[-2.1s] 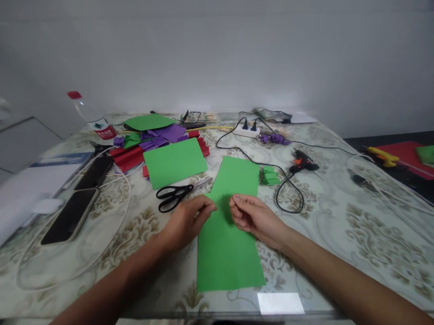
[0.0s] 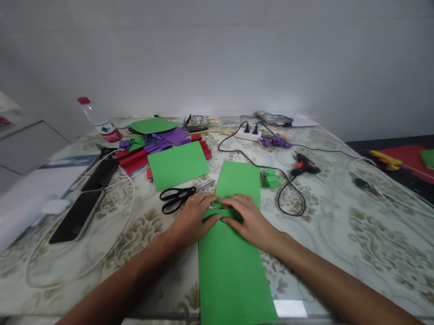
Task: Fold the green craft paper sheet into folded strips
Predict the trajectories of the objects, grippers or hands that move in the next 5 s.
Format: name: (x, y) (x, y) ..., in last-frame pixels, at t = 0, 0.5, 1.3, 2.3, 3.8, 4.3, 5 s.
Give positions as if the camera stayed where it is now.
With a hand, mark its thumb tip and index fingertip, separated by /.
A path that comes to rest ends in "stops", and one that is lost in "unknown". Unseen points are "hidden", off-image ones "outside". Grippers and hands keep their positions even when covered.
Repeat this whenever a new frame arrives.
green craft paper sheet: (233, 264) (227, 267) (239, 289) (230, 285) (217, 210) (209, 252) (230, 209)
left hand: (218, 214)/(220, 200) (218, 210)/(217, 218) (227, 243)/(228, 234) (225, 225)/(222, 230) (193, 197)/(195, 197) (218, 223)/(217, 230) (196, 197)/(192, 203)
right hand: (224, 218)/(219, 203) (225, 215)/(222, 208) (223, 216)/(224, 216) (224, 226)/(225, 224) (237, 199)/(235, 204) (223, 224)/(223, 226) (246, 193)/(246, 197)

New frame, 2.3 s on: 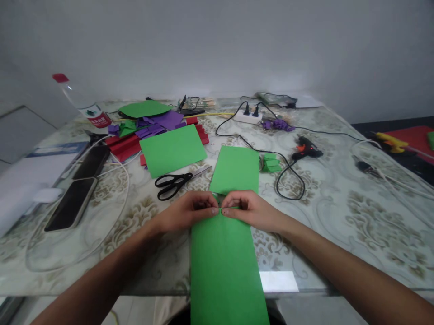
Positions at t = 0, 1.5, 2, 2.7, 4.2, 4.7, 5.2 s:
green craft paper sheet: (225, 266) (213, 196) (206, 236) (227, 195) (193, 182) (203, 182) (189, 211)
left hand: (221, 210)/(218, 215) (187, 183)/(190, 183) (214, 209)/(214, 215) (191, 183)/(187, 189) (166, 158)/(164, 164) (170, 159)/(173, 166) (199, 185)/(212, 191)
right hand: (220, 211)/(221, 209) (233, 184)/(232, 189) (220, 209)/(219, 211) (244, 178)/(243, 183) (236, 192)/(239, 194) (233, 187)/(235, 178) (229, 199)/(231, 186)

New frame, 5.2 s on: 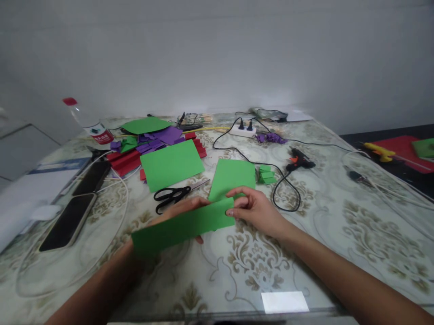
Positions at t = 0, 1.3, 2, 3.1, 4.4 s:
green craft paper sheet: (186, 226) (194, 237) (214, 224) (215, 196) (234, 253)
left hand: (197, 199)/(210, 204) (212, 220)/(213, 206) (205, 213)/(210, 208) (189, 191)/(190, 188) (204, 203)/(209, 223)
right hand: (226, 212)/(228, 199) (225, 214)/(232, 204) (243, 201)/(230, 191) (238, 196)/(239, 188) (228, 239)/(215, 242)

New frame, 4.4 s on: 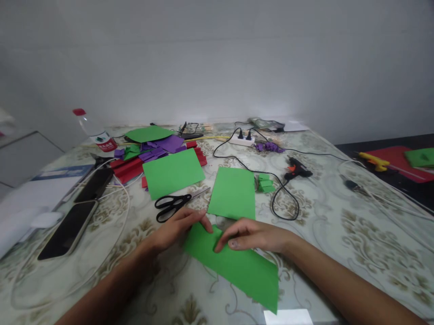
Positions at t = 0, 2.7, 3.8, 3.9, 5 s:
green craft paper sheet: (234, 262) (223, 238) (218, 237) stops
left hand: (204, 211)/(209, 232) (176, 323)/(180, 324) (208, 215)/(204, 220) (208, 217)/(202, 222) (211, 217)/(201, 224)
right hand: (228, 248)/(215, 251) outside (229, 232)/(224, 221) (229, 233)/(224, 222) (231, 220)/(227, 220)

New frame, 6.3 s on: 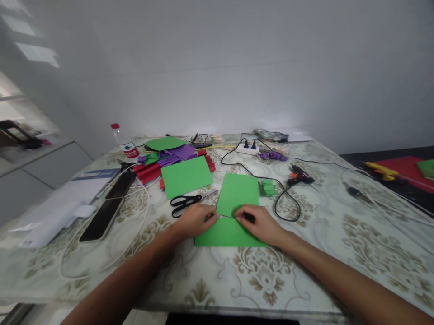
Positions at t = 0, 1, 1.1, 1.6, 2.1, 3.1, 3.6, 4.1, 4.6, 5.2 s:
green craft paper sheet: (228, 233) (228, 233) (229, 233) (228, 230) (240, 247) (250, 243) (240, 260) (232, 279) (234, 282) (234, 284)
left hand: (218, 216)/(212, 221) (217, 216)/(212, 221) (218, 217)/(212, 221) (218, 211)/(214, 215) (221, 206)/(214, 207) (220, 207)/(217, 212) (224, 213)/(219, 218) (230, 226)/(228, 227) (230, 227)/(230, 231) (230, 227)/(229, 232)
right hand: (237, 216)/(235, 220) (239, 218)/(236, 221) (239, 219)/(236, 221) (237, 217)/(236, 218) (237, 222)/(239, 228) (235, 216)/(231, 212) (235, 221)/(229, 203) (230, 227)/(232, 224) (231, 227)/(232, 229) (232, 228)/(233, 231)

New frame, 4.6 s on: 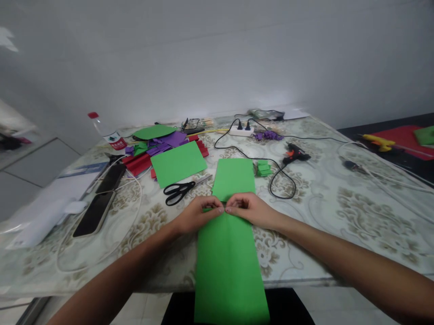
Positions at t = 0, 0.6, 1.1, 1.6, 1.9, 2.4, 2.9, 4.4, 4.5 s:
green craft paper sheet: (229, 262) (229, 263) (229, 262) (228, 257) (228, 258) (227, 250) (223, 239) (226, 223) (225, 222)
left hand: (223, 210)/(224, 214) (223, 210)/(223, 215) (223, 207)/(222, 211) (221, 203)/(220, 208) (220, 203)/(219, 208) (218, 197)/(215, 199) (211, 188)/(207, 198) (207, 181)/(205, 193) (209, 183)/(206, 195)
right hand: (224, 210)/(226, 212) (225, 211)/(227, 213) (225, 207)/(226, 211) (226, 204)/(226, 208) (226, 203)/(226, 206) (226, 201)/(228, 207) (228, 197)/(229, 204) (231, 194)/(231, 194) (232, 193)/(231, 193)

